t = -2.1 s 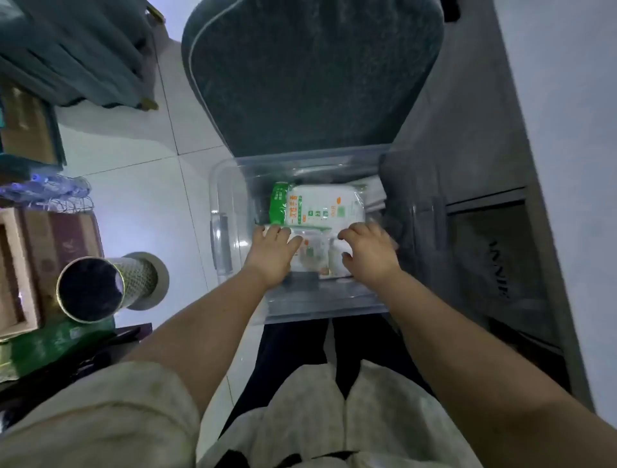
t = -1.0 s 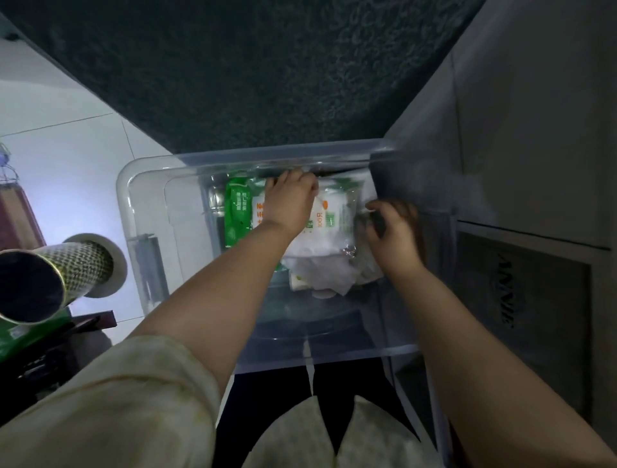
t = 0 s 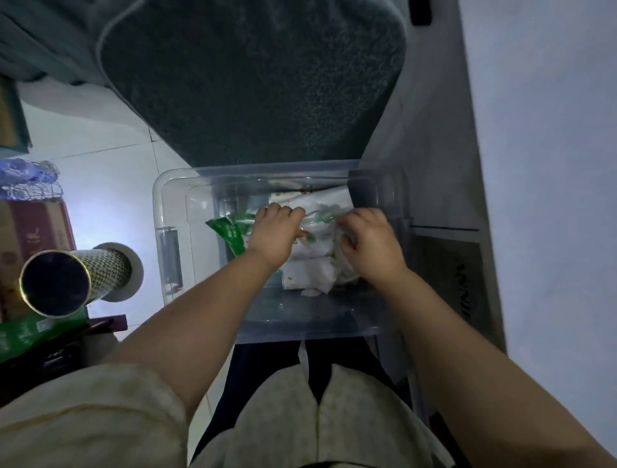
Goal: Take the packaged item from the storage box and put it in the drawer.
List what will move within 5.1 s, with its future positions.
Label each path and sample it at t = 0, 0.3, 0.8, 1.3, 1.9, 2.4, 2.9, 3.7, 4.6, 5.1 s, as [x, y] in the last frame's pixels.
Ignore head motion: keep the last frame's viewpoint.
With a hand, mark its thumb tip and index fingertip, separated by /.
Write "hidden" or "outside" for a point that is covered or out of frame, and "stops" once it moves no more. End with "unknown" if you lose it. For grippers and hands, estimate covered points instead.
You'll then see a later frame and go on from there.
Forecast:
green and white glove packets: [281, 232] [274, 258] [222, 264] [278, 463] outside outside hidden hidden hidden hidden
left hand: [299, 231]/[295, 218] [301, 253]/[296, 232] [280, 244]/[292, 222] [330, 400]/[360, 389] outside outside outside outside outside outside
right hand: [346, 240]/[341, 223] [360, 246]/[357, 225] [392, 285]/[380, 260] outside/[382, 463] outside outside outside outside outside outside

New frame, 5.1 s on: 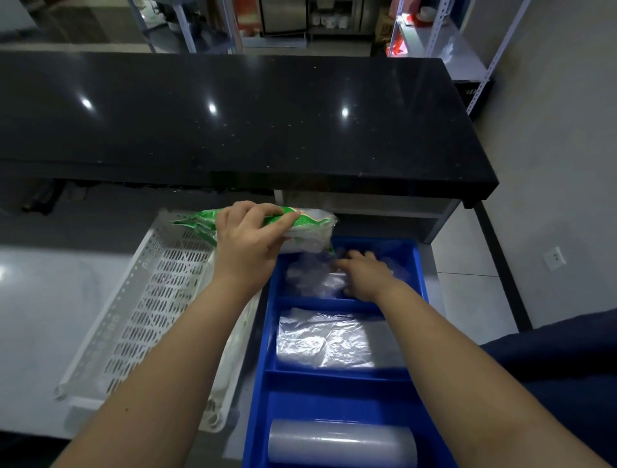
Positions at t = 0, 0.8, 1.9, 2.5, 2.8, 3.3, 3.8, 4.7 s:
green and white glove packets: [260, 229] [271, 218] [354, 253] [345, 249] [344, 235] stops
loose clear plastic gloves: [333, 275] [385, 277] [433, 309] [415, 306] [354, 268] [341, 277] [347, 282] [347, 284]
left hand: [275, 228]/[288, 209] [299, 216]/[308, 190] [381, 244]/[408, 225] [333, 263]/[367, 225] [303, 238]/[309, 216] [322, 292]/[338, 273] [337, 287]/[345, 267] [325, 297]/[322, 278]
right hand: [344, 289]/[329, 265] [404, 270]/[395, 256] [449, 311]/[451, 303] [425, 302]/[426, 296] [384, 284]/[377, 273] [359, 289]/[348, 282] [359, 287]/[357, 290] [340, 297]/[335, 282]

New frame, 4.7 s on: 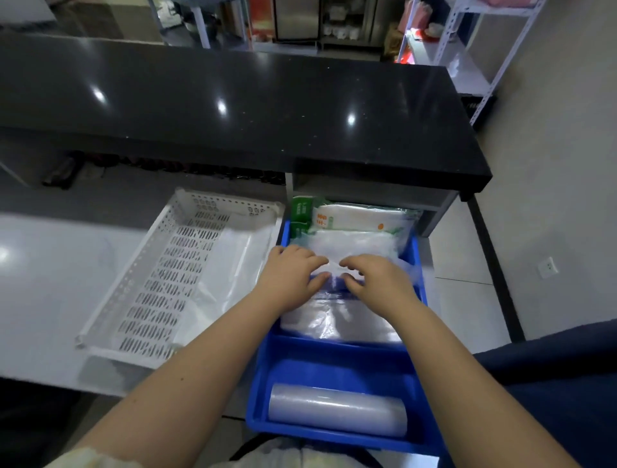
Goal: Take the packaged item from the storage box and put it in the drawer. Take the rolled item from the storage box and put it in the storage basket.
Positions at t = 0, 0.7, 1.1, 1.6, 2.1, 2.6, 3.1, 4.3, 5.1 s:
loose clear plastic gloves: [352, 253] [314, 276] stops
left hand: [329, 272]/[326, 256] [91, 334]/[87, 310] outside outside outside outside outside outside outside
right hand: [343, 273]/[339, 260] [131, 329]/[119, 313] outside outside outside outside outside outside outside

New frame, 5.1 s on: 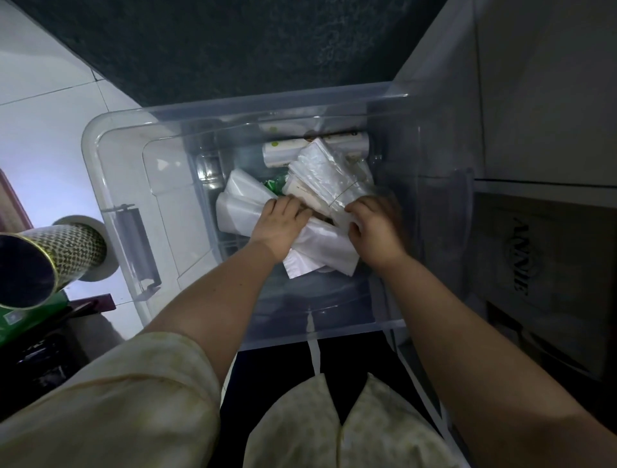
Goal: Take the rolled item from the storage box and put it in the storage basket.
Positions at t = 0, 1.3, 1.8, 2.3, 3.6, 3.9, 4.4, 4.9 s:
banded bundle of white plastic bags: [287, 227] [248, 240] [326, 411] outside outside outside outside outside
left hand: [289, 229]/[305, 209] [245, 255]/[257, 214] [300, 401]/[334, 376] outside outside outside outside outside
right hand: [359, 229]/[351, 215] [424, 302]/[412, 268] [462, 449]/[480, 413] outside outside outside outside outside

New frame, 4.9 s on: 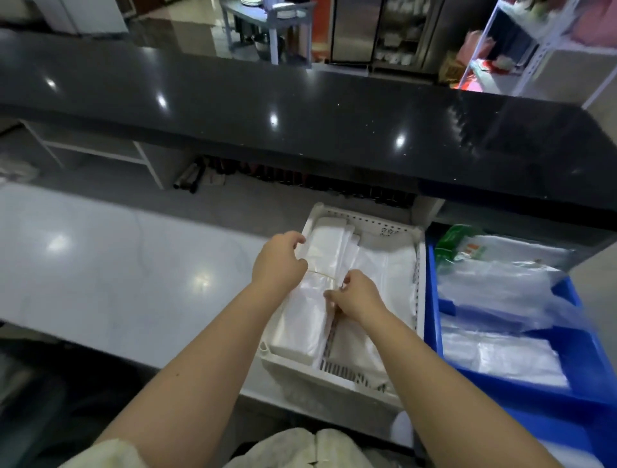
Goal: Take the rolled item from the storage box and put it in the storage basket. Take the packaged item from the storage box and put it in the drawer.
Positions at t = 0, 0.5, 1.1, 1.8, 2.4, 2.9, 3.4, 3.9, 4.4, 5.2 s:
left hand: [299, 260]/[303, 239] [164, 324]/[167, 294] outside outside outside outside outside outside outside outside
right hand: [328, 291]/[340, 283] [208, 320]/[193, 302] outside outside outside outside outside outside outside outside

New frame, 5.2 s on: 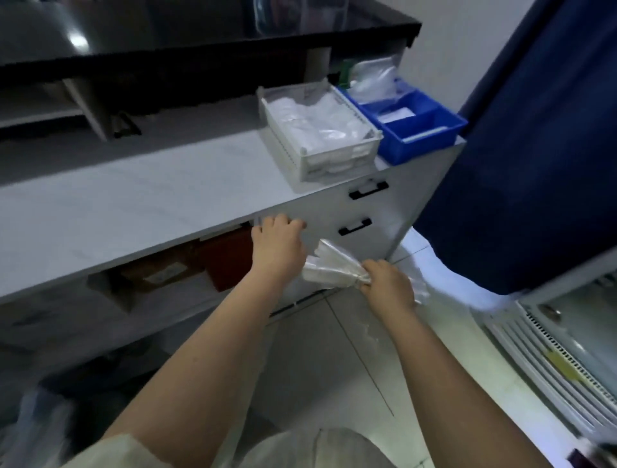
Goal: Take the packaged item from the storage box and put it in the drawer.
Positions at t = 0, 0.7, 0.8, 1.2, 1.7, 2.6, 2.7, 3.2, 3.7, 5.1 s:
banded bundle of clear plastic bags: [364, 275] [470, 130] [470, 107] [461, 74] [430, 67] [425, 70] [425, 70] [427, 49] [414, 49] [402, 100]
folded stack of clear plastic bags: [395, 115] [395, 115] [395, 115] [395, 115] [389, 120] [388, 126] [389, 125] [398, 90] [345, 56] [374, 81]
left hand: [298, 242]/[302, 222] [383, 118]/[384, 104] [386, 105]/[388, 93] [395, 107]/[401, 101] [398, 125]/[389, 112] [396, 127]/[382, 116] [396, 126]/[384, 118] [401, 86]/[401, 82] [346, 50]/[351, 47] [377, 76]/[378, 71]
right hand: [364, 281]/[363, 273] [465, 145]/[462, 135] [468, 123]/[465, 113] [461, 89]/[457, 81] [426, 77]/[420, 73] [419, 78]/[413, 74] [419, 77]/[414, 73] [422, 56]/[416, 51] [407, 59]/[406, 58] [399, 100]/[393, 90]

